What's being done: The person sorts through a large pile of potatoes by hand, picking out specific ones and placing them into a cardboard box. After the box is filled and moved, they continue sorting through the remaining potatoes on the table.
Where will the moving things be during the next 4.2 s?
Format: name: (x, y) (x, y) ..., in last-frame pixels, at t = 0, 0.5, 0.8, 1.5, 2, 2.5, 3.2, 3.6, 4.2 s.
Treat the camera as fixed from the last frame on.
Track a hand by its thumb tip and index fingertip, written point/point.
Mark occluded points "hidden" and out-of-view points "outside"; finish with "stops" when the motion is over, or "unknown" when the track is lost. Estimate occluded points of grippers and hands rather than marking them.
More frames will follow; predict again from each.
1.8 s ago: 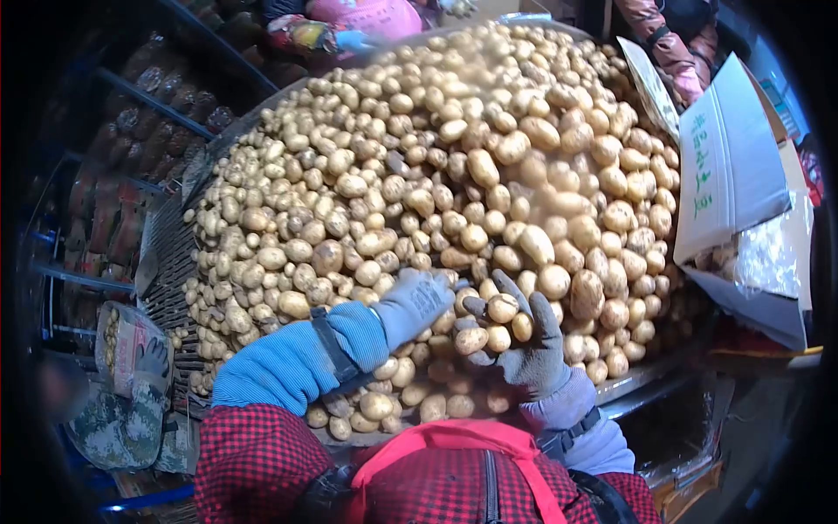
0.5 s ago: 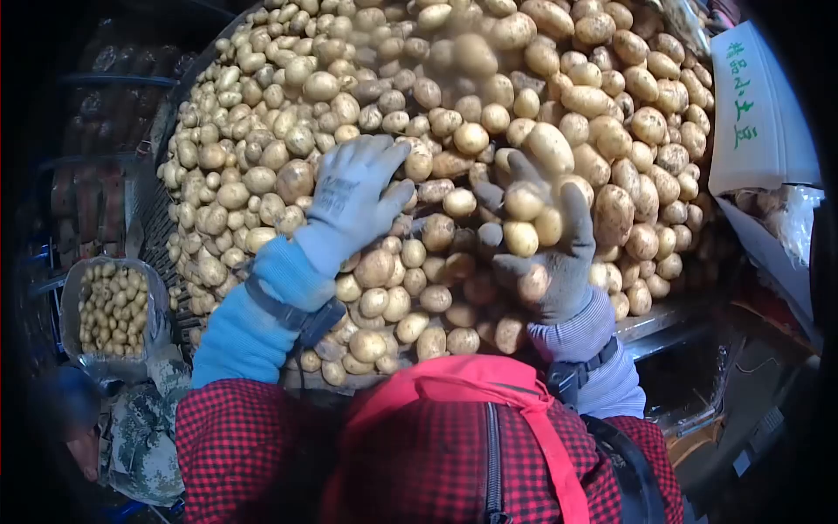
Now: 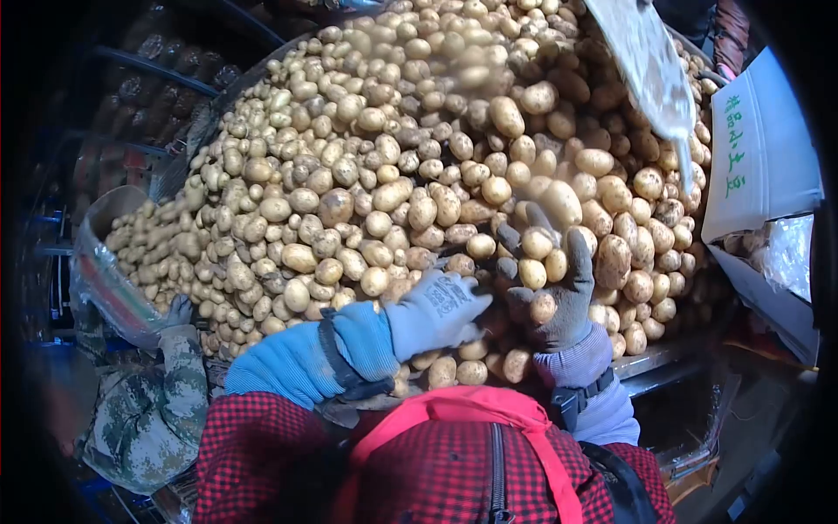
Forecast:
handful of small potatoes: (541, 266) (535, 265) (532, 269) (529, 268) (523, 278) (530, 293) (518, 268) (516, 268) (518, 280)
oval yellow potato: (392, 195) (392, 195) (392, 195) (392, 195) (392, 195) (392, 195) (447, 120) (477, 140) (477, 140)
left hand: (478, 326)/(478, 303) (483, 272)/(475, 221) (431, 178)/(413, 139) (394, 174)/(384, 148) (515, 257)/(512, 209) (538, 309)/(548, 248) (466, 126)/(450, 86) (398, 194)/(405, 172) (514, 241)/(526, 203)
right hand: (581, 234)/(530, 208) (573, 239)/(526, 210) (542, 253)/(551, 214) (564, 271)/(539, 214) (553, 260)/(524, 224) (522, 284)/(544, 223) (528, 288)/(557, 234) (565, 261)/(531, 216) (540, 259)/(514, 225)

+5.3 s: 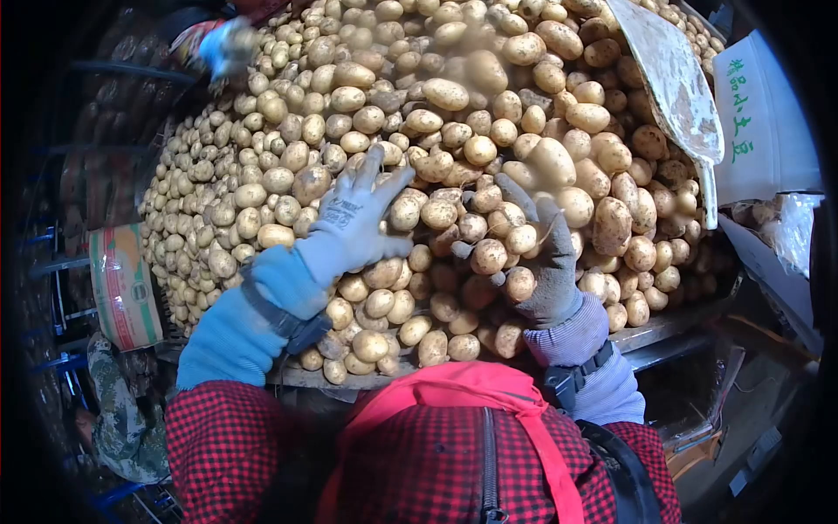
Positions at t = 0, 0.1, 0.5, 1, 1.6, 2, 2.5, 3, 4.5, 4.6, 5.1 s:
handful of small potatoes: (500, 241) (499, 240) (501, 240) (500, 240) (497, 242) (499, 243) (498, 245) (522, 255) (508, 241) stops
round brownish potato: (382, 271) (382, 271) (382, 271) (382, 271) (396, 269) (392, 95) (407, 93) (407, 93) (407, 93) hidden hidden
left hand: (404, 234)/(403, 167) (406, 218)/(407, 156) (446, 88)/(431, 42) (358, 273)/(379, 236) (403, 279)/(403, 236) (391, 205)/(375, 157) (393, 224)/(390, 202) (516, 272)/(525, 225) (399, 197)/(428, 155) (371, 164)/(391, 119) (403, 253)/(428, 236)
right hand: (552, 204)/(497, 180) (557, 207)/(497, 178) (558, 208)/(503, 176) (552, 207)/(494, 179) (555, 208)/(494, 179) (566, 232)/(507, 177) (556, 223)/(506, 176) (494, 267)/(534, 193) (553, 201)/(499, 180) (555, 203)/(501, 179) (538, 212)/(498, 183)

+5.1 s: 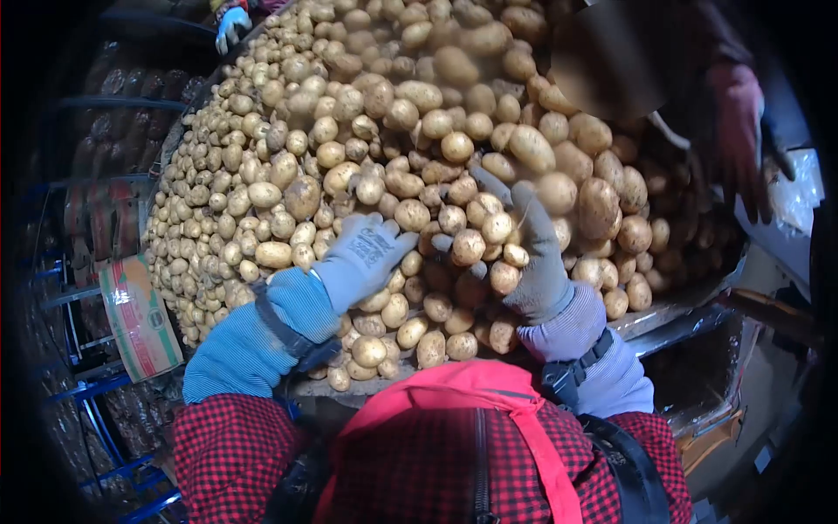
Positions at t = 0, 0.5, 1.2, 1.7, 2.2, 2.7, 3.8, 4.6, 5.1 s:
handful of small potatoes: (484, 236) (484, 241) (493, 251) (492, 282) (491, 374) (613, 417) hidden hidden hidden
left hand: (392, 257)/(416, 238) (399, 270)/(400, 252) (495, 244)/(490, 187) (498, 279)/(500, 209) (499, 380)/(537, 320) (516, 335)/(532, 280) (531, 350)/(547, 320) (423, 349)/(435, 311) (466, 297)/(499, 283)
right hand: (513, 202)/(472, 178) (486, 238)/(474, 180) (470, 278)/(480, 196) (514, 239)/(475, 223) (536, 326)/(503, 316) (652, 419)/(640, 392) (742, 401)/(743, 394) (485, 363)/(503, 321) (485, 321)/(505, 274)

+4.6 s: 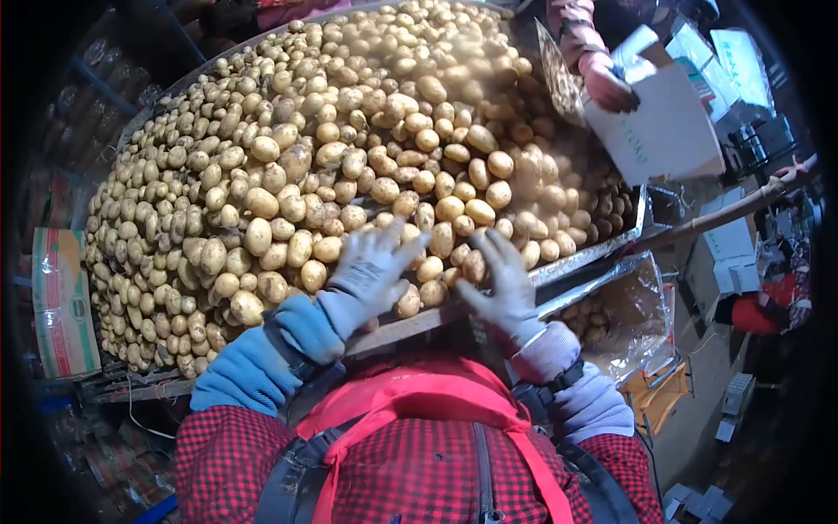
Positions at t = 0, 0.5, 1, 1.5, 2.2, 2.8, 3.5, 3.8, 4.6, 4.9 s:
large tan potato: hidden hidden hidden hidden (546, 87) (622, 289) (585, 443) hidden hidden hidden
large dirt-speckled potato: hidden hidden hidden hidden hidden hidden hidden hidden (375, 96) (389, 106)
left hand: (408, 281)/(427, 229) (440, 238)/(466, 224) (451, 165)/(455, 149) (284, 122)/(278, 95) (290, 119)/(280, 96) (280, 116)/(277, 99) (273, 117)/(273, 102) (288, 116)/(277, 96) (371, 117)/(375, 79) (378, 128)/(390, 90)
right hand: (467, 280)/(482, 231) (457, 256)/(474, 207) (456, 163)/(469, 126) (475, 74)/(471, 52) (555, 82)/(538, 74) (652, 282)/(625, 259) (607, 440)/(611, 438) (667, 330)/(667, 312) (515, 203)/(493, 197) (514, 204)/(492, 196)

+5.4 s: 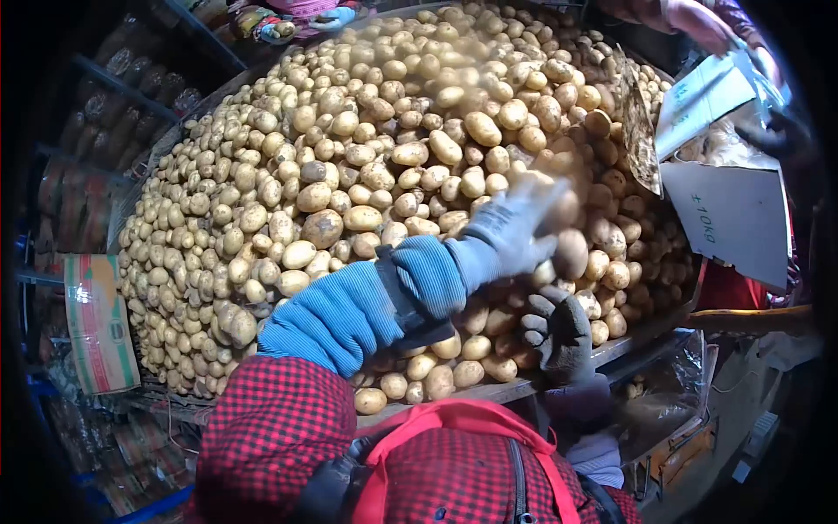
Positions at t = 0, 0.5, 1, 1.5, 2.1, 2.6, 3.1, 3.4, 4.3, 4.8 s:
large dirt-speckled potato: (570, 253) (567, 278) stops
left hand: (543, 238)/(552, 177) (409, 210)/(425, 155) (392, 125)/(407, 89) (409, 196)/(400, 174) (411, 200)/(405, 181) (409, 203)/(405, 185) (399, 213)/(416, 196) (401, 211)/(415, 193) (403, 212)/(415, 197) (433, 205)/(436, 184)

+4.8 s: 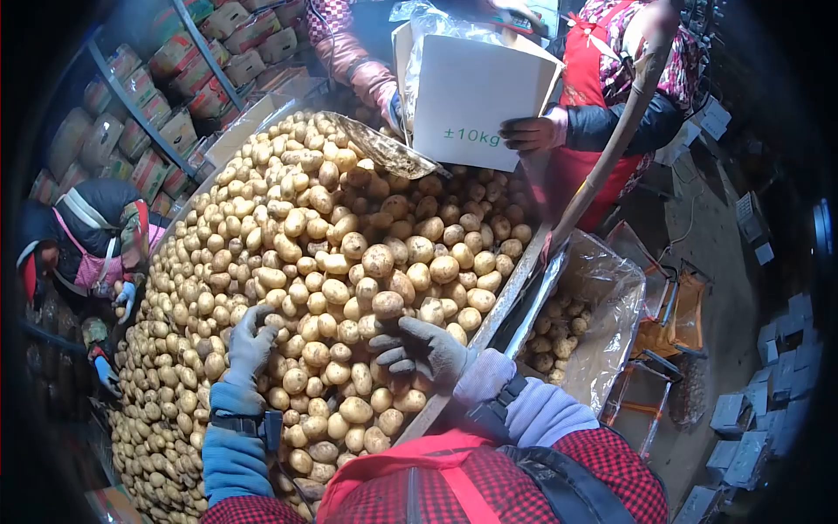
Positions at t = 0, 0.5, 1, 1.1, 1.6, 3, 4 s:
pair of small potatoes: hidden (423, 344) (504, 361) (528, 386) (604, 399) (648, 273) hidden
left hand: (277, 324)/(272, 309) (414, 363)/(422, 329) (389, 334)/(401, 311) (388, 336)/(401, 312) (391, 334)/(401, 314) (395, 341)/(400, 314) (383, 336)/(397, 314)
right hand: (405, 321)/(379, 332) (407, 362)/(401, 321) (515, 351)/(496, 326) (541, 375)/(519, 359) (633, 384)/(614, 368) (668, 296)/(659, 287) (535, 252)/(518, 247)

